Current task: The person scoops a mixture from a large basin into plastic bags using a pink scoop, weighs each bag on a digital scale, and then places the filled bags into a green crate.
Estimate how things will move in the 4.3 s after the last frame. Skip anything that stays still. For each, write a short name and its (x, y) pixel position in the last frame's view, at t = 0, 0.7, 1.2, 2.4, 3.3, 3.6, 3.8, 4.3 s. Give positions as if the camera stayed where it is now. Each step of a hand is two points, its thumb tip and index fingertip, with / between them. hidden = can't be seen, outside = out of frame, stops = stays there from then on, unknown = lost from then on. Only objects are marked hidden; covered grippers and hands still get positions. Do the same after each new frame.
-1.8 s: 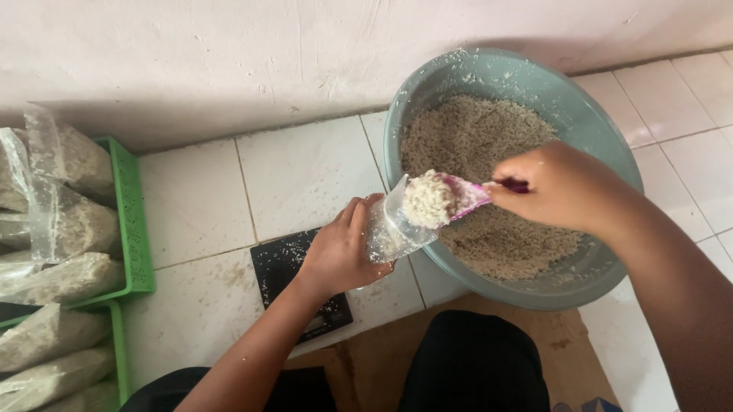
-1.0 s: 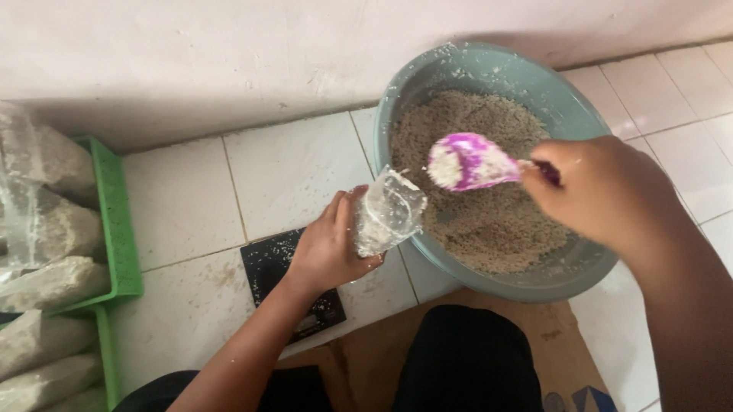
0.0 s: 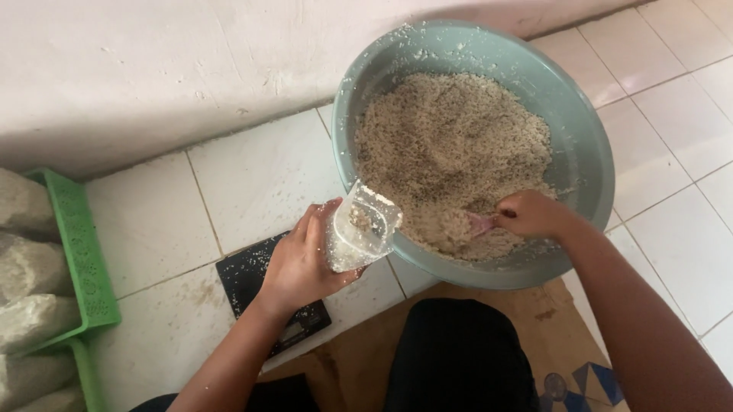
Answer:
pink plastic scoop: (481, 223) (457, 181) (409, 189) (446, 221) (455, 231) stops
clear plastic bag of grain mixture: (360, 231) (363, 233) (357, 229) (342, 228) (339, 269) (334, 261) (335, 264) (336, 266)
left hand: (360, 267)/(337, 206) (362, 271)/(343, 205) (364, 265)/(334, 196) (354, 262)/(320, 198) (355, 309)/(306, 241) (323, 275)/(304, 262) (317, 277)/(311, 261) (326, 280)/(306, 255)
right hand: (496, 216)/(505, 226) (495, 186)/(503, 205) (436, 189)/(449, 211) (465, 214)/(471, 220) (365, 245)/(371, 254) (360, 247)/(365, 253) (361, 248)/(367, 256) (354, 251)/(359, 246)

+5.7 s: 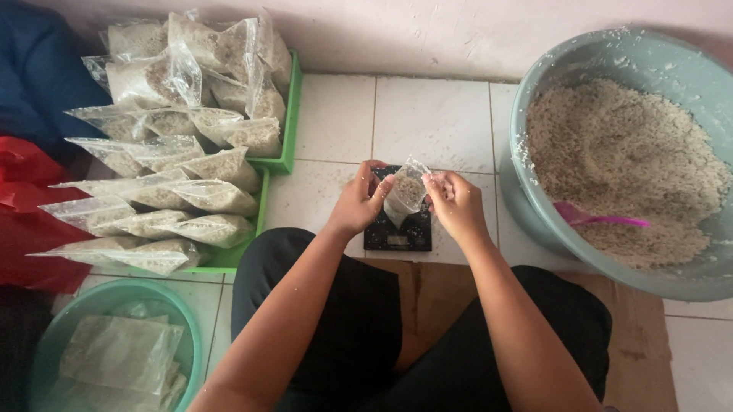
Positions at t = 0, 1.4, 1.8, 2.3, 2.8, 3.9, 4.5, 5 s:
pink plastic scoop: (591, 217) (591, 217) (591, 217) (591, 217) (591, 217) (546, 219) (595, 200) (555, 175)
left hand: (392, 180)/(384, 170) (369, 170)/(369, 187) (363, 175)/(371, 168) (362, 168)/(360, 156) (344, 157)/(350, 158) (345, 151)/(350, 154) (352, 150)/(356, 148) (399, 180)/(383, 137)
right hand: (425, 181)/(430, 183) (440, 174)/(435, 185) (445, 181)/(440, 184) (455, 184)/(450, 186) (609, 163)/(603, 146) (556, 214)/(558, 232) (628, 214)/(618, 211) (598, 192)/(589, 185)

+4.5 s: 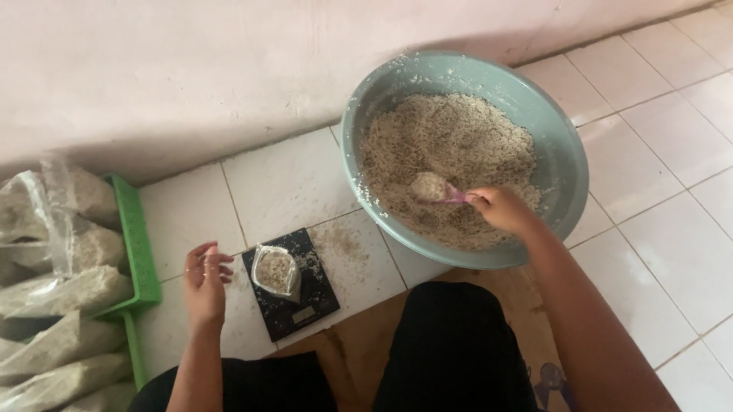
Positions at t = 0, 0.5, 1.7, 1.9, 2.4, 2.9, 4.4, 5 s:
pink plastic scoop: (449, 196) (398, 198) (279, 253) (280, 254) (313, 239) (336, 232) (368, 197) (421, 177)
left hand: (208, 251)/(215, 245) (261, 267)/(230, 228) (268, 271)/(238, 225) (271, 271)/(241, 226) (252, 262)/(241, 228) (237, 252)/(237, 230) (205, 257)/(212, 247) (203, 249)/(217, 244)
right hand: (473, 200)/(468, 198) (430, 203)/(425, 197) (299, 243)/(304, 261) (303, 240)/(307, 258) (337, 238)/(337, 236) (359, 242)/(358, 239) (394, 217)/(393, 213) (439, 179)/(443, 184)

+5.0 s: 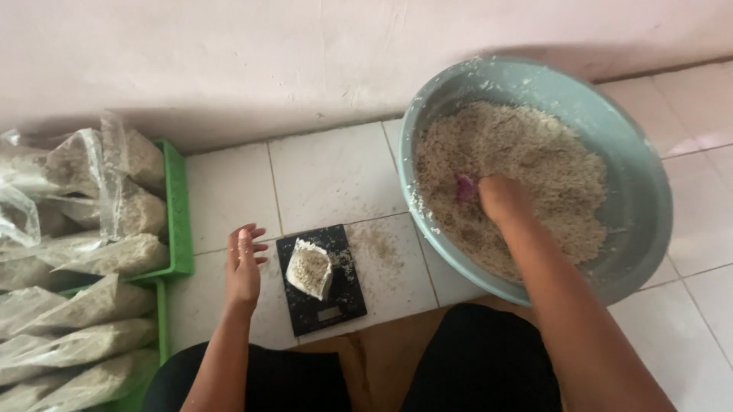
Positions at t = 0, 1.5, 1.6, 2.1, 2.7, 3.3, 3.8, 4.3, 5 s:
pink plastic scoop: (468, 188) (448, 225) stops
left hand: (240, 231)/(253, 226) (300, 284)/(293, 251) (303, 286)/(294, 253) (306, 278)/(296, 253) (308, 271)/(305, 257) (311, 270)/(311, 262) (302, 270)/(296, 267) (304, 271)/(299, 267) (315, 274)/(311, 268)
right hand: (489, 194)/(492, 201) (349, 265)/(347, 266) (349, 268)/(346, 264) (331, 276)/(322, 247) (337, 266)/(332, 260) (340, 263)/(336, 262) (352, 262)/(346, 259) (348, 263)/(344, 258) (334, 263)/(330, 261)

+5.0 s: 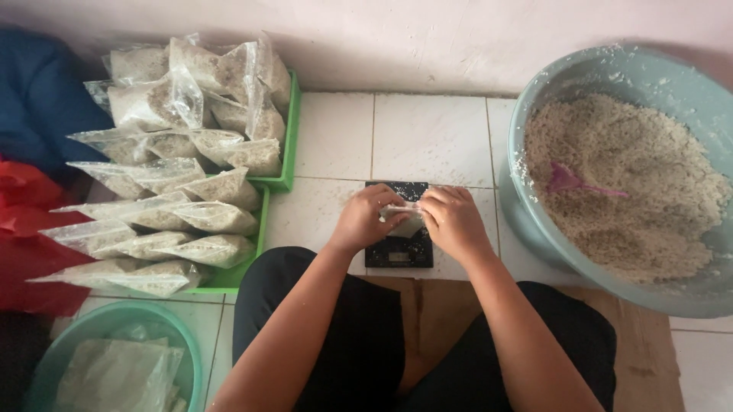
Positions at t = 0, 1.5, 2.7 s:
clear plastic bag of grain mixture: (404, 219) (151, 71) (224, 112)
left hand: (404, 216)/(403, 208) (140, 56)/(126, 57) (268, 114)/(242, 104)
right hand: (422, 211)/(419, 208) (528, 183)/(556, 171) (525, 185)/(550, 182)

